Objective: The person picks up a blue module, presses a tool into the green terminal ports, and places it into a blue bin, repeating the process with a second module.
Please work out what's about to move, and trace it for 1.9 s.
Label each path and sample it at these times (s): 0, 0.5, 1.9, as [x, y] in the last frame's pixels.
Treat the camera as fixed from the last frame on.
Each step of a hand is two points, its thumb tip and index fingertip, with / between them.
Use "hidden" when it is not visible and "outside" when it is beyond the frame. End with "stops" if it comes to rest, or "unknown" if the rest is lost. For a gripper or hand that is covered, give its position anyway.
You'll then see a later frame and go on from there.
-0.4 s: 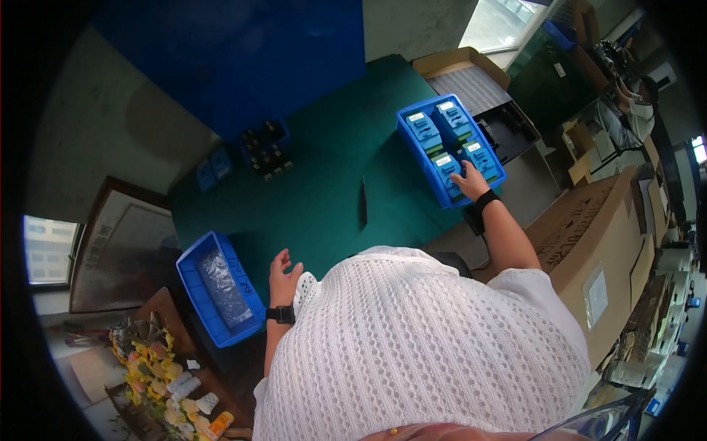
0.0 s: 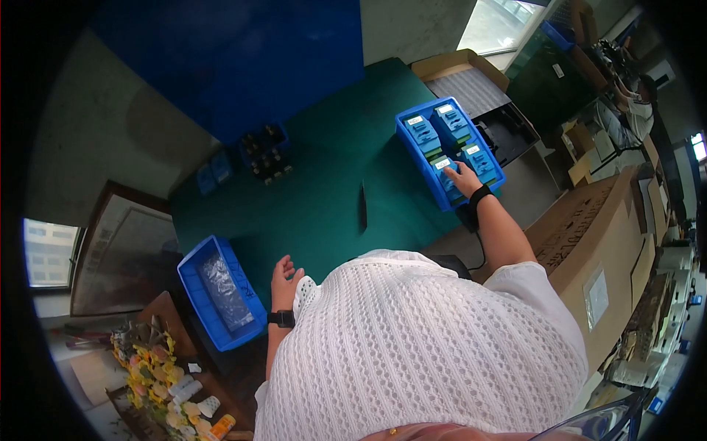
left hand: [302, 271]/[288, 256] [301, 272]/[288, 259] [305, 297]/[302, 298]
right hand: [444, 167]/[454, 162] [450, 154]/[452, 162] [460, 214]/[460, 226]

